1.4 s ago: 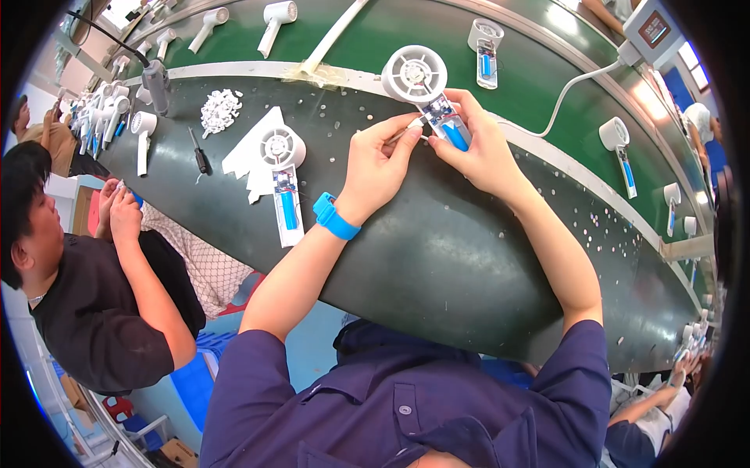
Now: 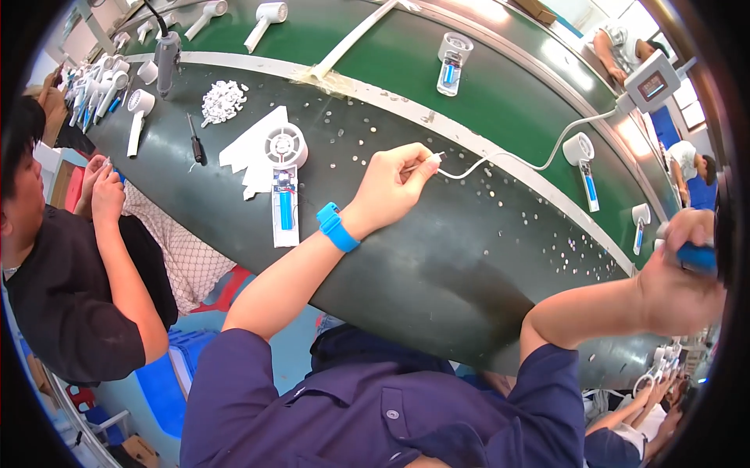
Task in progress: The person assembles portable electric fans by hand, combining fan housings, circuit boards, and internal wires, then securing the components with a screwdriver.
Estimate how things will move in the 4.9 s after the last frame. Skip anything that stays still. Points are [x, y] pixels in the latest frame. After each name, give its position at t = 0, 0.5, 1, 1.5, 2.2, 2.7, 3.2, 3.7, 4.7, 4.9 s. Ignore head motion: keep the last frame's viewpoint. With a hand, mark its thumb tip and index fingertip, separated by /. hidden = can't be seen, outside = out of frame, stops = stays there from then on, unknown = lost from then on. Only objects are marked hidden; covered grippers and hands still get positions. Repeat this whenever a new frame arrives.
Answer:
white handheld fan with blue battery: [694, 252] [674, 390] [682, 232] [436, 51] [321, 14] stops
white handheld fan with blue battery: [452, 62] [452, 62] [452, 62] [452, 62] [396, 41] [433, 67] [415, 107] [419, 110] [436, 116] [426, 117]
white charging cable: [530, 165] [538, 171] [542, 175] [539, 169] stops
left hand: [439, 163]/[435, 175] [441, 168]/[436, 178] [452, 178]/[444, 188] [447, 179]/[438, 186] [442, 196]/[434, 197] [429, 154]/[428, 152] [411, 131]/[416, 134] [411, 132]/[418, 136] [415, 137]/[420, 129] [412, 139]/[413, 128]

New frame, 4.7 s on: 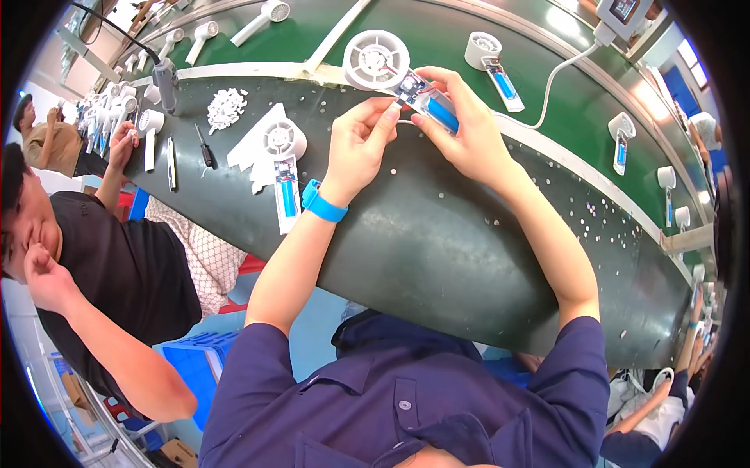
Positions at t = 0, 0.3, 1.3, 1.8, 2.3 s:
white handheld fan with blue battery: [403, 84] [395, 88] [699, 244] [678, 159] [699, 334]
white charging cable: [538, 125] [533, 124] [528, 125] [522, 122] [532, 125]
left hand: [397, 111]/[403, 103] [394, 114]/[396, 104] [421, 125]/[427, 128] [421, 130]/[425, 130] [426, 135]/[430, 138]
right hand: [418, 119]/[423, 76] [422, 128]/[420, 82] [711, 243]/[708, 197] [717, 202]/[692, 168] unknown

